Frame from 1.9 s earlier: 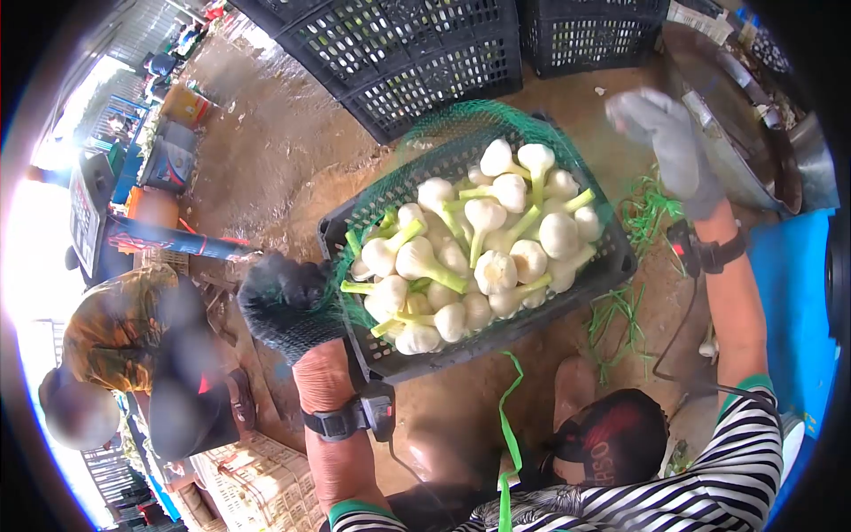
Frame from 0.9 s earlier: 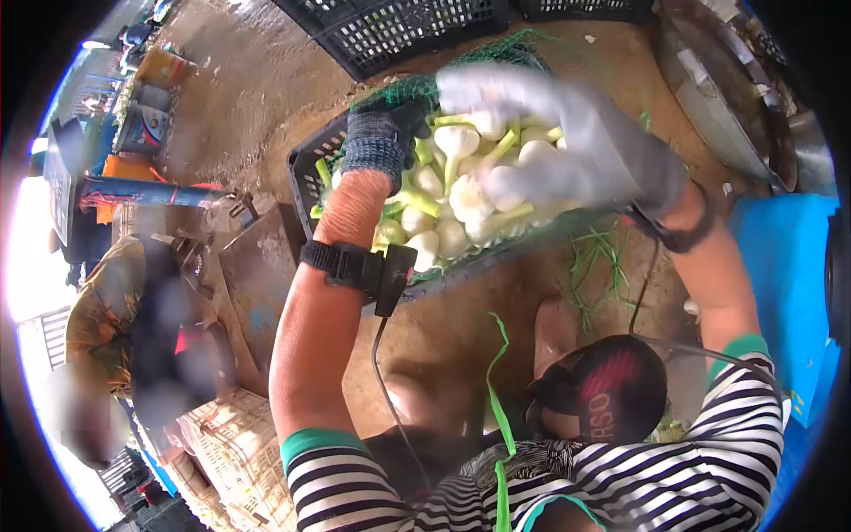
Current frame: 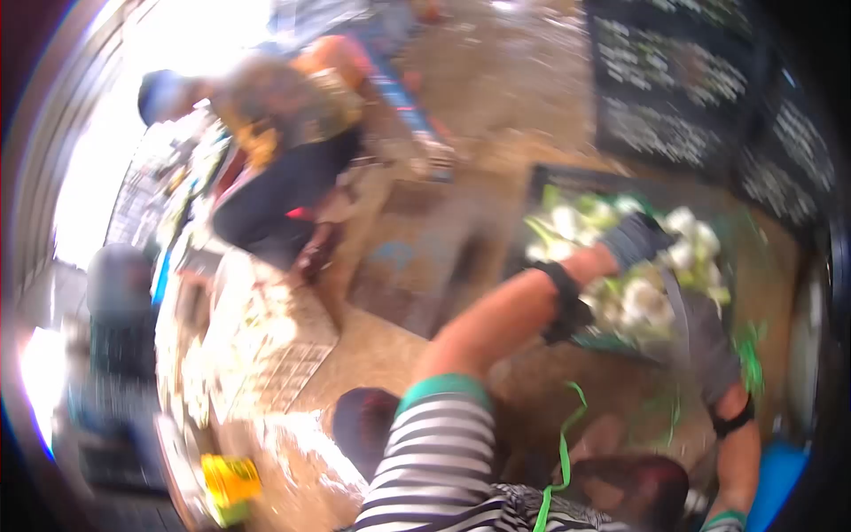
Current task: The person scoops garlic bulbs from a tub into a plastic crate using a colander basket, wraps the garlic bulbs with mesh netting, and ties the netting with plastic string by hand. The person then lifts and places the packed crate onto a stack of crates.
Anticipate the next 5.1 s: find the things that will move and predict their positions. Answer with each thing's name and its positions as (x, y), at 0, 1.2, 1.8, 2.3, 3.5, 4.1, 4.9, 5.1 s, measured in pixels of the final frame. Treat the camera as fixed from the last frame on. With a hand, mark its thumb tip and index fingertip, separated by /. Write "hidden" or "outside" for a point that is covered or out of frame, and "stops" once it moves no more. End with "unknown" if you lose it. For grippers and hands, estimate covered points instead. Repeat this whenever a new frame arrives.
green mesh net of garlic bulbs: (630, 266) (628, 259) (653, 270) (657, 268) (638, 266) (644, 266) (651, 262) (651, 263)
left hand: (673, 240)/(665, 242) (634, 187)/(635, 182) (702, 246)/(714, 237) (624, 306)/(625, 210) (643, 261)/(654, 250) (654, 243)/(658, 248) (673, 251)/(686, 239) (671, 248)/(689, 231)
right hand: (647, 348)/(668, 271) (648, 251)/(644, 226) (663, 267)/(656, 245) (657, 250)/(649, 247) (681, 297)/(696, 265) (667, 227)/(667, 216) (699, 271)/(702, 252) (689, 290)/(690, 277)

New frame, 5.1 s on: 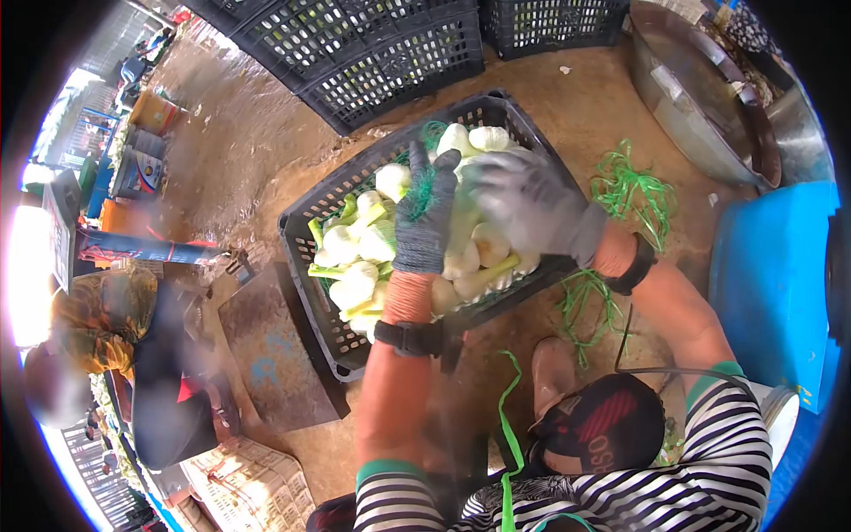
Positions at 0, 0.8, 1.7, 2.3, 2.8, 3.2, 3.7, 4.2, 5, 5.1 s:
green mesh net of garlic bulbs: (432, 222) (437, 222) (436, 223) (435, 222) (428, 220) (437, 217) (418, 239) (420, 235) (429, 231) (428, 230)
green plastic string: (513, 443) (513, 443) (533, 77) (448, 158) (498, 193) (418, 245) (339, 300) (375, 278) (488, 198) (488, 209)
left hand: (442, 188)/(448, 154) (405, 152)/(418, 155) (420, 158)/(427, 162) (427, 160)/(431, 151) (445, 165)/(444, 165) (469, 164)/(462, 157) (479, 193)/(477, 189) (435, 180)/(415, 176) (426, 192)/(418, 187) (423, 191)/(420, 186)
right hand: (491, 214)/(483, 199) (558, 462)/(475, 443) (588, 99)/(576, 100) (470, 157)/(464, 153) (542, 233)/(530, 215) (375, 363)/(368, 349) (452, 441)/(444, 439) (349, 318)/(335, 296) (510, 198)/(512, 205) (520, 258)/(515, 258)

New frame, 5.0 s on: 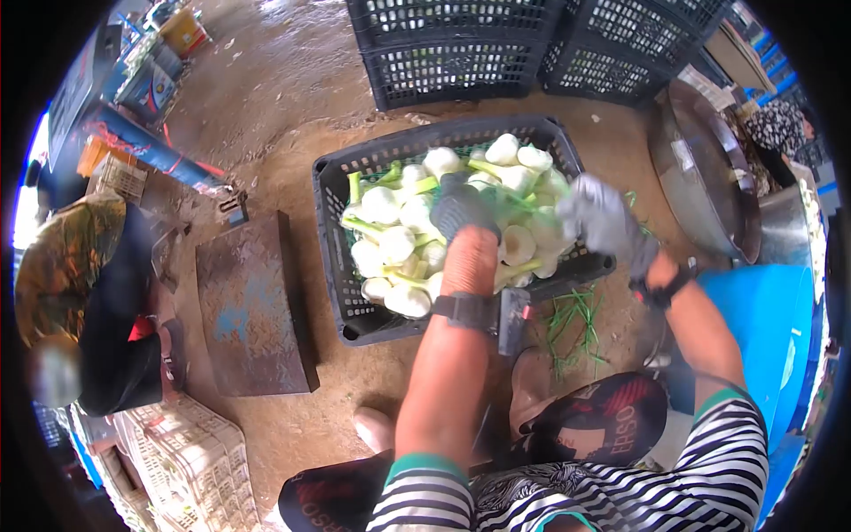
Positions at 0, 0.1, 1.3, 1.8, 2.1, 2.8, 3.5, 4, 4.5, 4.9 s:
green mesh net of garlic bulbs: (460, 219) (459, 218) (481, 218) (472, 218) (472, 220) (462, 227) (461, 231) (474, 218) stops
green plastic string: (521, 205) (519, 215) (533, 212) (520, 208) (516, 201) (502, 187) (489, 168) (533, 215) (506, 181) (543, 210)
left hand: (470, 182)/(461, 177) (468, 181)/(463, 176) (500, 196)/(501, 184) (503, 194)/(496, 181) (505, 201)/(499, 182) (536, 219)/(534, 212) (531, 228)/(530, 214) (473, 182)/(464, 180) (470, 206)/(450, 186) (433, 173)/(443, 173)
right hand: (571, 205)/(571, 210) (567, 255)/(563, 254) (561, 244)/(554, 231) (537, 213)/(523, 200) (541, 207)/(542, 199) (503, 165)/(507, 168) (479, 164)/(486, 170) (569, 194)/(566, 203) (520, 197)/(515, 178) (528, 251)/(531, 241)

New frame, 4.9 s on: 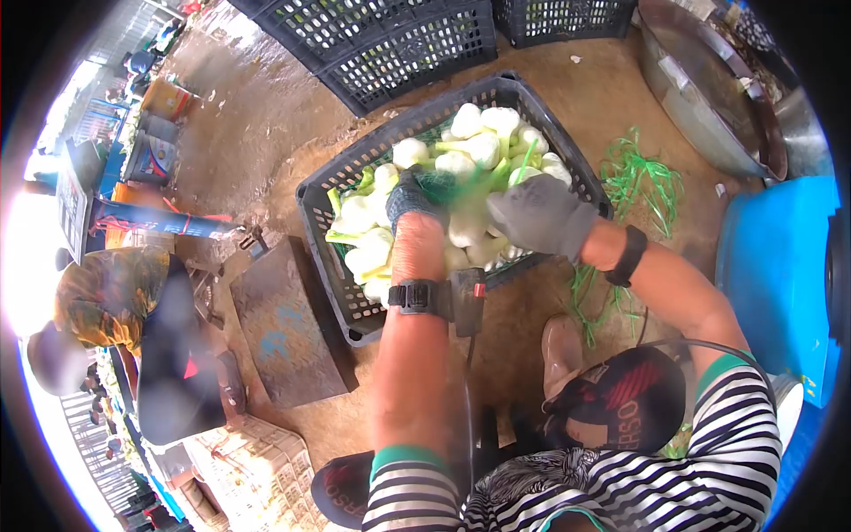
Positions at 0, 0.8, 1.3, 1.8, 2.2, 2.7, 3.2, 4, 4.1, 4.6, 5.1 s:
green plastic string: (516, 173) (487, 177) (457, 191) (470, 190) (482, 188) (511, 183) (513, 177) (524, 159) (521, 155) (518, 166) (452, 130)
left hand: (401, 168)/(412, 164) (413, 163)/(420, 161) (394, 177)/(401, 166) (460, 155)/(465, 155) (418, 149)/(436, 148) (477, 168)/(476, 157) (506, 196)/(501, 172) (502, 187)/(493, 157) (505, 190)/(497, 163) (499, 174)/(493, 166) (474, 156)/(482, 155)
right hand: (501, 222)/(505, 210) (540, 152)/(530, 122) (485, 225)/(471, 209) (483, 224)/(468, 204) (512, 239)/(510, 217) (551, 217)/(548, 202) (542, 233)/(541, 223) (553, 209)/(550, 188) (562, 224)/(545, 192) (558, 219)/(557, 204) (558, 202)/(560, 194)

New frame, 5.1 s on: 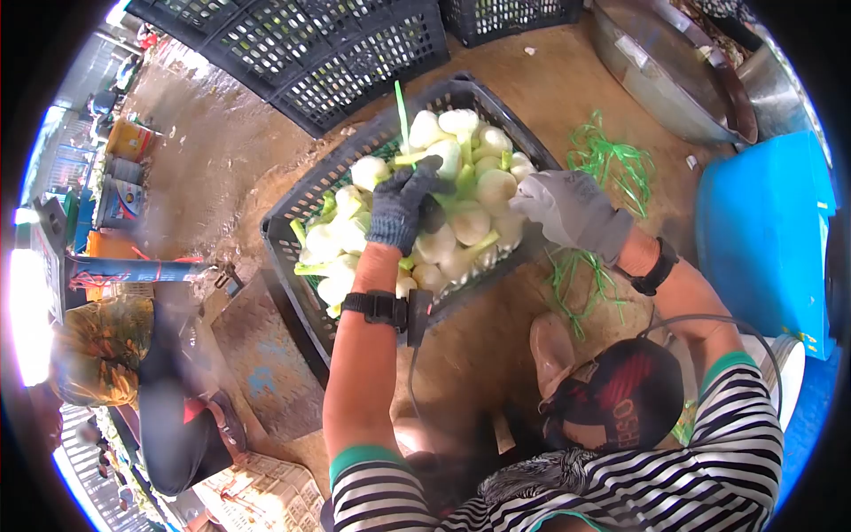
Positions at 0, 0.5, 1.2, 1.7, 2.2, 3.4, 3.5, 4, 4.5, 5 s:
green plastic string: (407, 144) (439, 175) (449, 170) (446, 197) (420, 197) (412, 201) (415, 200) (408, 204) (420, 214) (411, 215)
left hand: (433, 167)/(442, 165) (445, 208)/(451, 202) (419, 172)/(426, 172) (416, 175)/(416, 170) (414, 187)/(408, 158) (412, 182)/(410, 174) (417, 186)/(418, 182) (352, 171)/(381, 188) (381, 242)/(380, 231) (295, 287)/(299, 293)
right hand: (526, 203)/(527, 195) (421, 144)/(418, 142) (471, 162)/(474, 178) (473, 221)/(485, 218) (417, 152)/(403, 162) (422, 163)/(405, 157) (426, 156)/(410, 157) (451, 189)/(441, 183) (460, 174)/(461, 171) (497, 124)/(501, 142)

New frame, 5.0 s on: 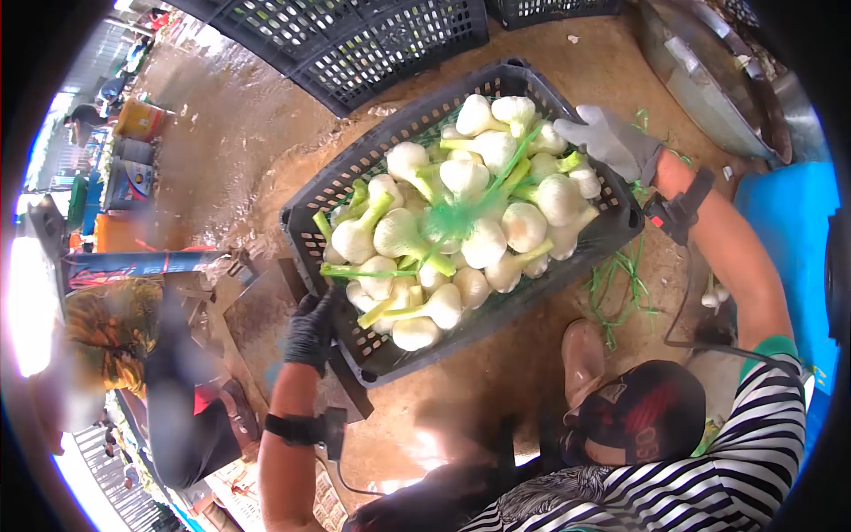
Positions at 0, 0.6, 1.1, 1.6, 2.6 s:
black plastic crate: (460, 223) (442, 212) (397, 316) hidden hidden
left hand: (319, 288)/(324, 294) (343, 289)/(337, 277) (271, 418)/(269, 405) unknown
right hand: (561, 122)/(560, 140) (552, 125)/(568, 131) (649, 139)/(643, 147) unknown

